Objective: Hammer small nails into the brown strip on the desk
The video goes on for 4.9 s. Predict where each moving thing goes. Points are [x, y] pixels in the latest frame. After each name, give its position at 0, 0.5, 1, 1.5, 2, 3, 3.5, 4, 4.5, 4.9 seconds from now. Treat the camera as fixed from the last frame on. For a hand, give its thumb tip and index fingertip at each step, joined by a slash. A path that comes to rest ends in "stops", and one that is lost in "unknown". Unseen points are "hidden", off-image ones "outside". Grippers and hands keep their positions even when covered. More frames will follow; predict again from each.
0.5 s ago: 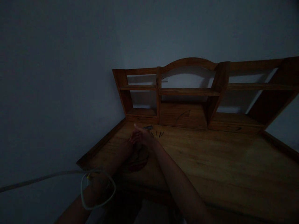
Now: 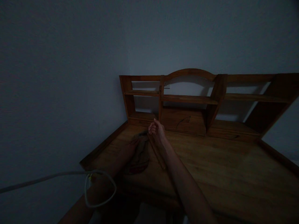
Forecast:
small metal nail: [160, 138] [160, 138] [160, 138] [160, 138] [160, 138] [157, 131] [156, 127] [156, 129] stops
small metal nail: [163, 137] [163, 137] [163, 137] [163, 137] [163, 137] [163, 137] hidden hidden hidden [158, 132]
right hand: [155, 119]/[151, 127] [163, 132]/[163, 138] [161, 135]/[160, 136] [179, 138]/[177, 139] [175, 139]/[173, 140] [167, 143]/[165, 139] [160, 139]/[163, 139] [162, 140]/[163, 138] [163, 136]/[163, 138] [158, 132]/[158, 134]

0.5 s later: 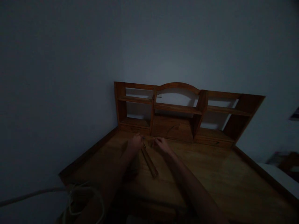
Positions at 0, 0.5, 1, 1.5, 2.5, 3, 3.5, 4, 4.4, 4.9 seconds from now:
small metal nail: [151, 145] [151, 145] [151, 145] [151, 145] [149, 138] [147, 134] [148, 136] stops
small metal nail: [154, 144] [154, 144] [154, 144] [154, 144] [154, 144] hidden hidden hidden [149, 138] [151, 137]
left hand: [142, 139]/[144, 139] [146, 137]/[148, 136] [148, 144]/[150, 145] [147, 145]/[149, 146] [147, 137]/[148, 136] [147, 137]/[147, 135] [148, 138]/[148, 137] stops
right hand: [155, 139]/[154, 145] [153, 142]/[152, 143] [169, 145]/[168, 145] [165, 146]/[164, 147] [158, 149]/[156, 146] [151, 146]/[154, 146] [153, 147]/[154, 145] [154, 143]/[154, 145] [149, 139]/[149, 141] [152, 138]/[151, 140]

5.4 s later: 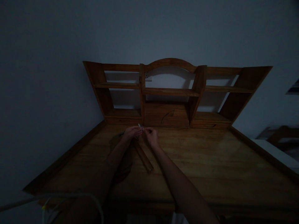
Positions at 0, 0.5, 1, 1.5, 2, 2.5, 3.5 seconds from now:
left hand: [142, 128]/[142, 128] [141, 127]/[141, 126] [141, 129]/[142, 127] [142, 129]/[143, 127] [142, 128]/[143, 127] [144, 129]/[143, 128] [146, 133]/[144, 132]
right hand: [144, 129]/[143, 130] [148, 127]/[147, 128] [148, 127]/[147, 126] [146, 127]/[145, 124] [144, 130]/[142, 127] [142, 134]/[141, 130] [145, 128]/[144, 127]

